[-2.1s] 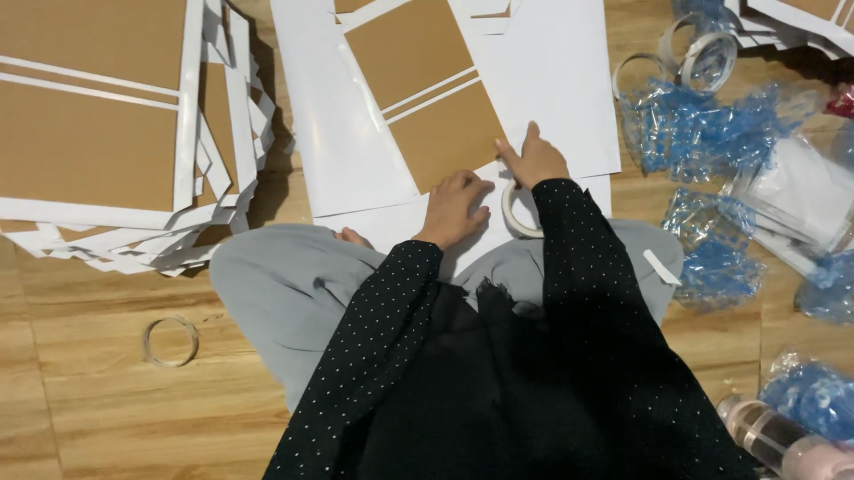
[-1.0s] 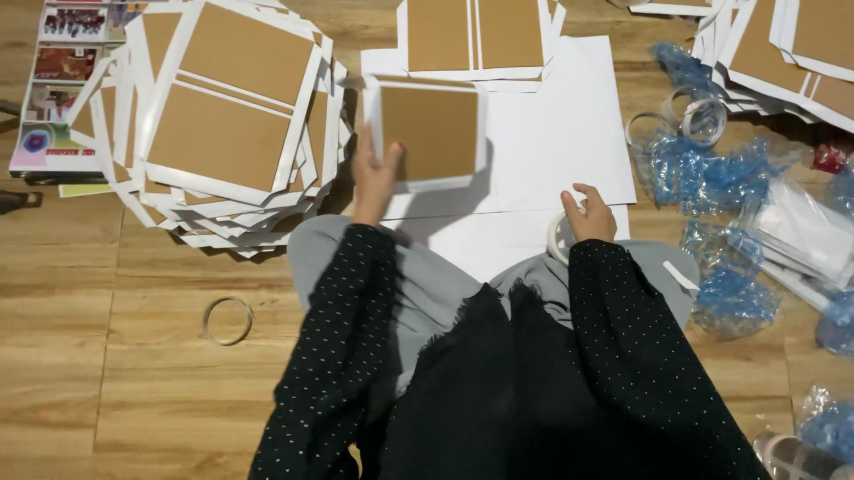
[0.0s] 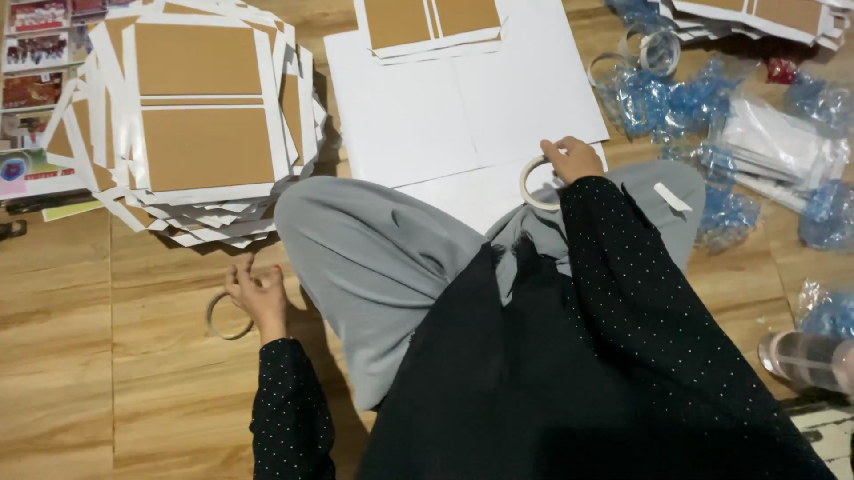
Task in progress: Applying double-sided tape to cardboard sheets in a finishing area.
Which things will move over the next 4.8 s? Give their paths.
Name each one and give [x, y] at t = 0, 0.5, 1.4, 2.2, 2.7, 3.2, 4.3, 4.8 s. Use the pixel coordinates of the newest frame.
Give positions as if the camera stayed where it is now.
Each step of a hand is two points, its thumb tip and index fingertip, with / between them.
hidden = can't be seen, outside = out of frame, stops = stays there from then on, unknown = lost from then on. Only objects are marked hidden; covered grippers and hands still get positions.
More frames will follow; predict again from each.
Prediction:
brown cardboard sheet with white border: [431, 13] [431, 13] [431, 13] [432, 1] outside [423, 9] [459, 106] [474, 128]
white double-sided tape roll: [547, 183] [533, 215] [542, 167] [531, 145] [527, 152] [525, 158] [522, 167] [515, 174]
left hand: [277, 267]/[251, 257] [238, 191]/[219, 177] [417, 107]/[413, 96] [435, 36]/[437, 41] [429, 50]/[431, 20] [425, 51]/[432, 30] [488, 158]/[483, 137] [449, 167]/[427, 121]
right hand: [541, 143]/[555, 148] [508, 189]/[526, 195] [533, 120]/[516, 131] [523, 110]/[509, 116] [515, 116]/[504, 123] [505, 125]/[499, 133] [515, 128]/[524, 122] [526, 142]/[518, 147]

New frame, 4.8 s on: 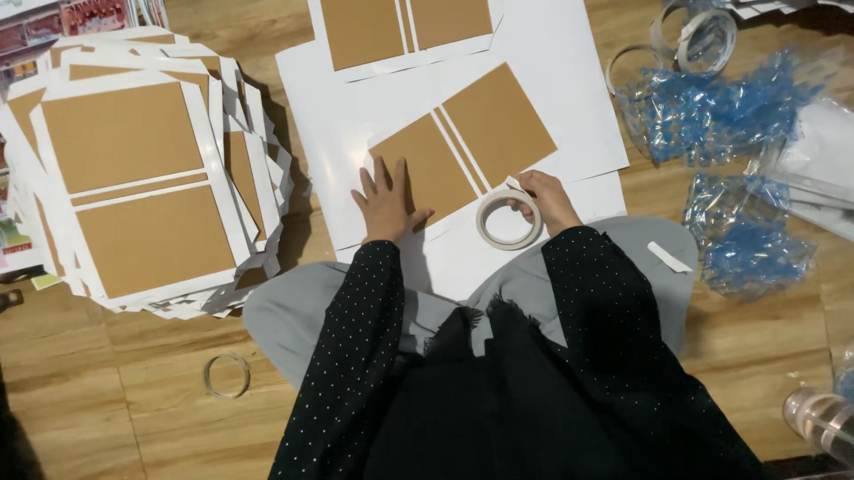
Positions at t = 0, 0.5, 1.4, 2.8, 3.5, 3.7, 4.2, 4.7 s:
white double-sided tape roll: [508, 219] [486, 253] [465, 244] [476, 240] [466, 248] stops
left hand: [430, 214]/[401, 160] [473, 233]/[468, 217] [433, 226]/[429, 212] [417, 231]/[415, 220] [416, 231]/[416, 217] [417, 231]/[417, 217] [419, 234]/[416, 221] [414, 223]/[415, 207]
right hand: [521, 180]/[512, 184] [462, 212]/[462, 181] [442, 225]/[446, 220] stops

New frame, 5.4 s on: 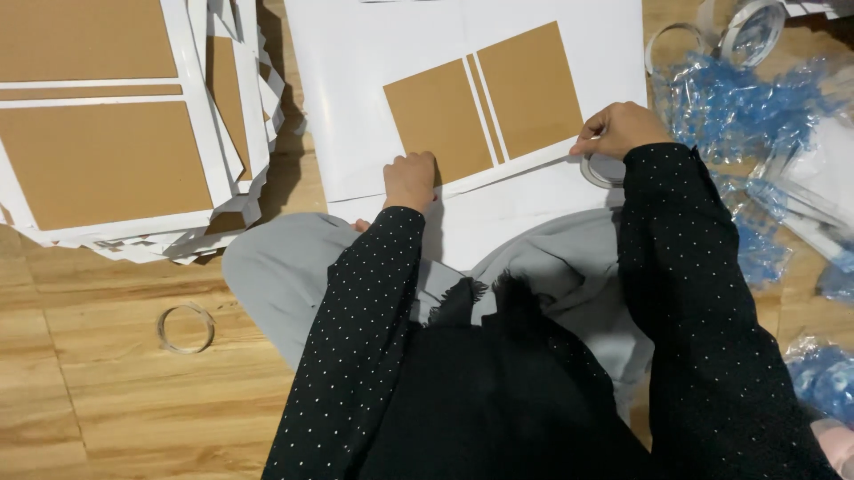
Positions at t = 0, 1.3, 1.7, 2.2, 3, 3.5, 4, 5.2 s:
brown cardboard sheet with white border: [486, 109] [484, 108] [484, 108] [470, 110] [456, 108] [454, 111] [455, 110] [443, 130]
white double-sided tape roll: [604, 167] [599, 169] [597, 162] [583, 175] [561, 196] [605, 162] [595, 169] [549, 201]
left hand: [420, 188]/[425, 170] [416, 186]/[423, 168] [416, 180]/[424, 172] [464, 237]/[448, 199] [517, 197]/[533, 168] [511, 197]/[527, 171] [511, 200]/[523, 176] [509, 206]/[520, 172]
right hand: [572, 153]/[582, 147] [586, 141]/[588, 140] [586, 140]/[588, 135] [572, 149]/[577, 145] [547, 165]/[549, 169] [555, 156]/[553, 161] [542, 159]/[539, 165] [541, 163]/[543, 159]

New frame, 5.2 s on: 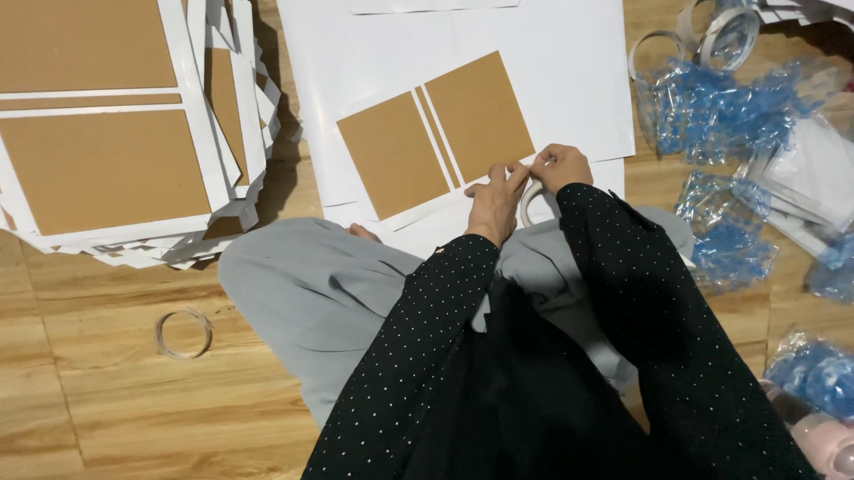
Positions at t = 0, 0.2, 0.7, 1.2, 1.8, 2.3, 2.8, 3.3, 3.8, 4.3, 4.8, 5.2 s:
brown cardboard sheet with white border: [438, 137] [438, 138] [441, 138] [450, 144] [461, 84] [458, 87] [458, 87] [458, 87] [458, 87] [450, 85] [445, 89] [442, 87]
white double-sided tape roll: [542, 205] [561, 198] [578, 179] [535, 208] [520, 220] [506, 231] [509, 217] [518, 233] [526, 250] [525, 203] [496, 218] [490, 213]
left hand: [503, 210]/[513, 177] [502, 213]/[514, 177] [516, 227]/[505, 175] [397, 212]/[365, 223] [399, 42]/outside [496, 190]/[493, 170] [489, 190]/[478, 184] [496, 191]/[490, 180] [502, 205]/[475, 186] [433, 196]/[444, 164] [426, 190]/[426, 164] [429, 192]/[424, 164]
right hand: [533, 169]/[535, 165] [567, 152]/[568, 148] [568, 100]/[582, 119] [487, 158]/[526, 134] [477, 217]/[484, 176] [498, 212]/[496, 148] [500, 187]/[498, 192] [505, 189]/[501, 196] [509, 203]/[508, 211] [511, 166]/[516, 169] [461, 193]/[466, 187] [458, 183]/[462, 183]

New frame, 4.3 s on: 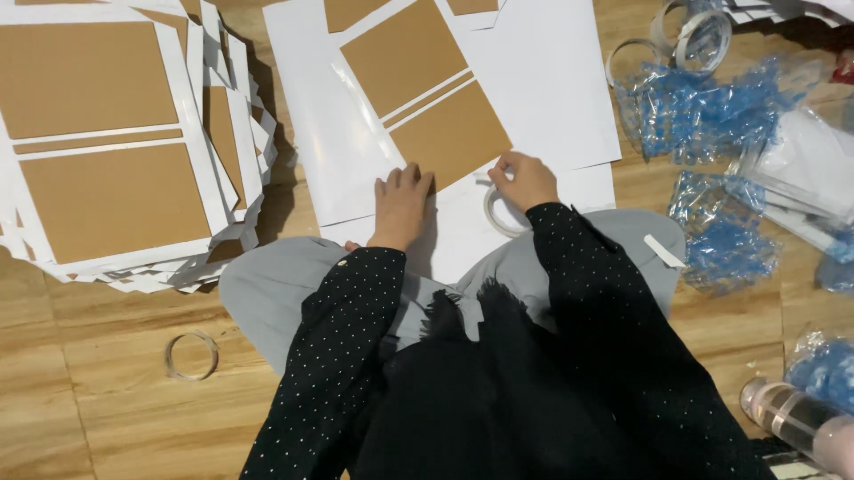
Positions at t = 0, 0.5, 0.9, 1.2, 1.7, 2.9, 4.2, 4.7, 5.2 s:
white double-sided tape roll: [511, 208] [484, 225] [479, 220] [479, 222] [478, 220] [545, 188] [521, 191] [525, 199] [559, 173]
left hand: [422, 206]/[430, 175] [415, 201]/[413, 176] [417, 202]/[410, 176] [418, 204]/[410, 177] [426, 204]/[412, 178] [408, 198]/[402, 141] [416, 205]/[402, 142] [480, 211]/[494, 178] [477, 211]/[488, 184]
right hand: [494, 172]/[500, 175] [449, 202]/[453, 196] [446, 192]/[450, 193] [448, 194]/[452, 195] [448, 193]/[450, 194] [510, 170]/[515, 165] [505, 156]/[515, 166] [506, 163]/[512, 168] [504, 168]/[503, 173]

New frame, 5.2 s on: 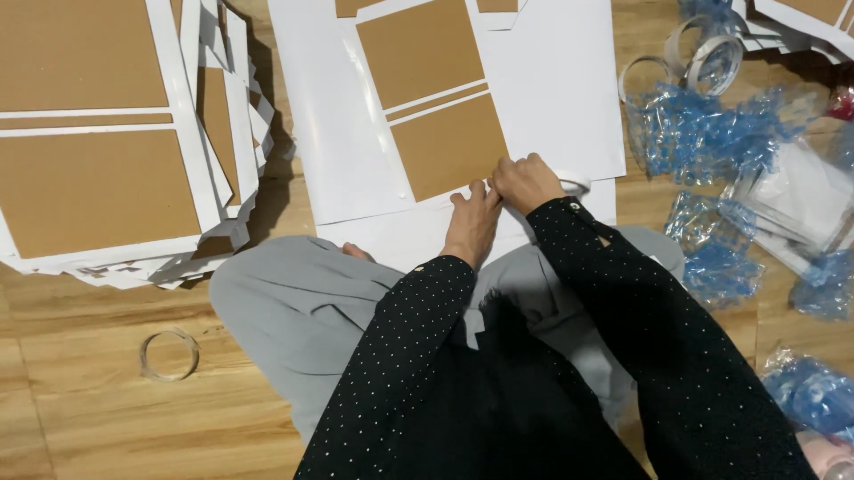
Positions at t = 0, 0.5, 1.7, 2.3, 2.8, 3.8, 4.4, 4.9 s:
brown cardboard sheet with white border: [438, 103] [430, 103] [507, 135] [432, 145] [438, 131] stops
white double-sided tape roll: [566, 185] [529, 201] [534, 254] [518, 240] [438, 238] [410, 239] [514, 194] [567, 201]
left hand: [482, 218]/[495, 192] [485, 224]/[495, 191] [447, 149]/[443, 111] [426, 235]/[431, 188] [371, 205]/[379, 192] [372, 206]/[377, 195] [365, 194]/[375, 178] [364, 194]/[372, 178]
right hand: [511, 176]/[509, 180] [498, 137]/[528, 112] [506, 231]/[520, 192] [494, 223]/[494, 216] [406, 214]/[409, 212] [387, 205]/[389, 206] [480, 186]/[488, 176] [535, 176]/[540, 170]

